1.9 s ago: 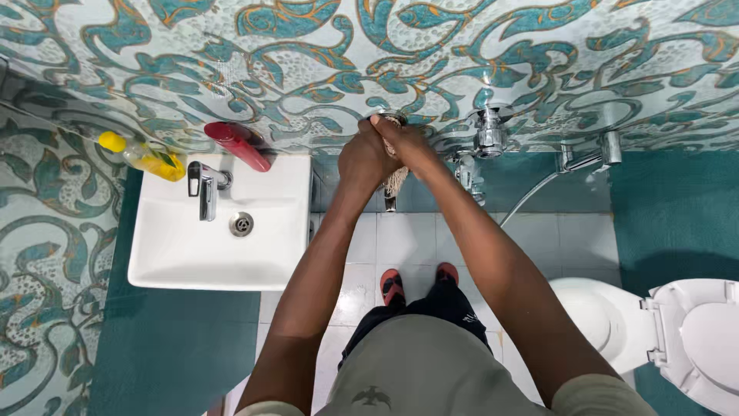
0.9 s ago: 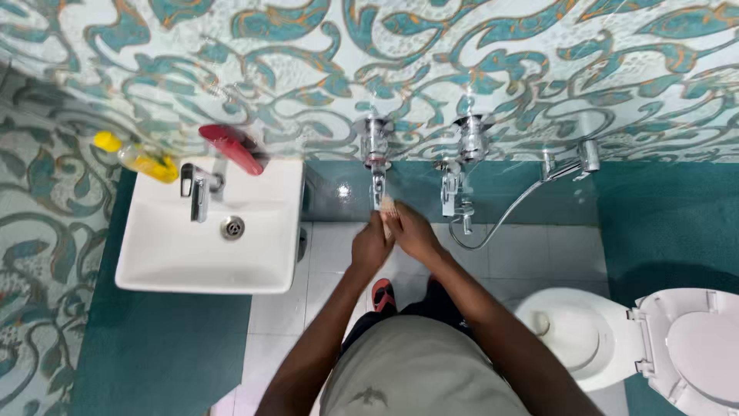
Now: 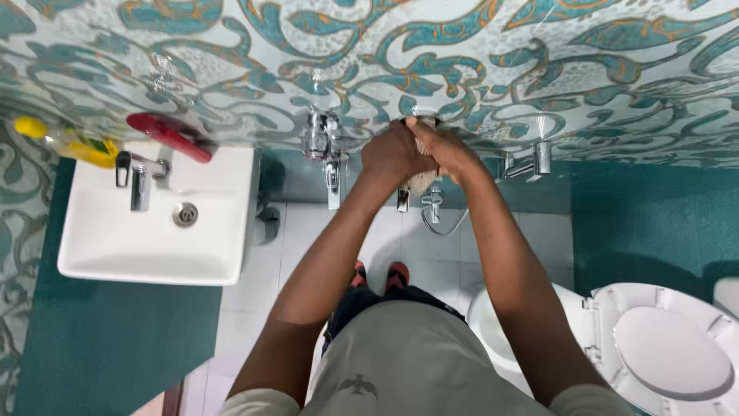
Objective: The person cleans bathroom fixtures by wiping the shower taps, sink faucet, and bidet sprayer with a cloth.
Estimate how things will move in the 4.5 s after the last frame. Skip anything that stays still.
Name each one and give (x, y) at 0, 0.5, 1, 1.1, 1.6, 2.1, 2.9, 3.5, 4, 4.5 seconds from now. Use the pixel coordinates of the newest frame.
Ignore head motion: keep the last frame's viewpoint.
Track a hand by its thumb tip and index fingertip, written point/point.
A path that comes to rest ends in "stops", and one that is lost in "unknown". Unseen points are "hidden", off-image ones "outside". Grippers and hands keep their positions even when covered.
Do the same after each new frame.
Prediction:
beige and red mesh cloth: (424, 162) (422, 132) (424, 137) (426, 127) (420, 145) (431, 126) (420, 144) (429, 162) (429, 152) (431, 184)
left hand: (436, 168)/(396, 135) (418, 154)/(395, 142) (413, 151)/(394, 143) (419, 147)/(391, 132) (408, 168)/(395, 158) (436, 162)/(397, 116) (406, 158)/(393, 155) (429, 155)/(405, 143) (413, 150)/(396, 143) (414, 186)/(403, 184)
right hand: (417, 119)/(413, 131) (412, 128)/(435, 131) (419, 138)/(429, 139) (415, 123)/(421, 132) (421, 158)/(428, 149) (422, 140)/(471, 101) (423, 145)/(421, 144) (438, 141)/(436, 141) (443, 138)/(460, 130) (440, 168)/(464, 161)

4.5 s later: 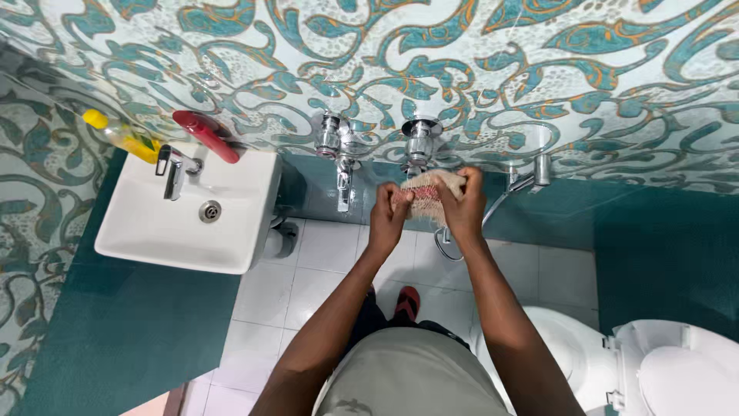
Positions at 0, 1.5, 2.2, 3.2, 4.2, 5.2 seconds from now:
beige and red mesh cloth: (428, 194) (420, 161) (413, 151) (421, 209) (413, 216) (337, 236)
left hand: (411, 195)/(402, 194) (426, 158)/(390, 132) (404, 171)/(393, 164) (413, 182)/(401, 174) (411, 223)/(394, 212) (339, 252)/(332, 250)
right hand: (437, 180)/(460, 174) (403, 123)/(403, 142) (399, 155)/(429, 147) (410, 175)/(414, 181) (410, 210)/(410, 205) (341, 242)/(347, 211)

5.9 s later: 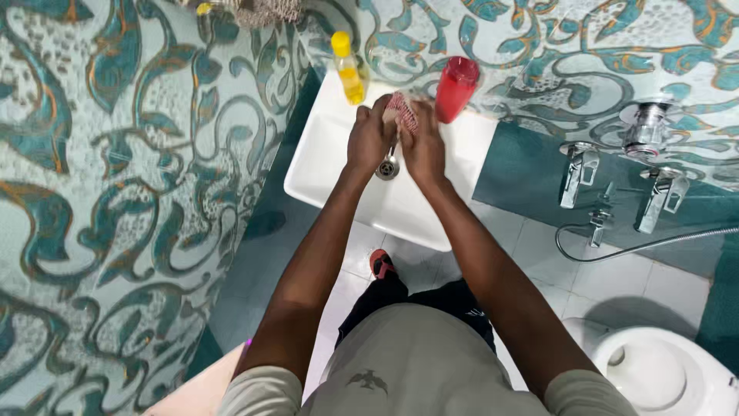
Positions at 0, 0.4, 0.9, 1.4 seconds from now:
beige and red mesh cloth: (400, 112) (398, 108) (389, 154) (383, 159)
left hand: (394, 122)/(387, 94) (398, 105)/(386, 95) (389, 154)/(375, 147) (373, 147)/(363, 142)
right hand: (402, 129)/(413, 109) (409, 114)/(413, 90) (393, 153)/(401, 138) (390, 147)/(394, 151)

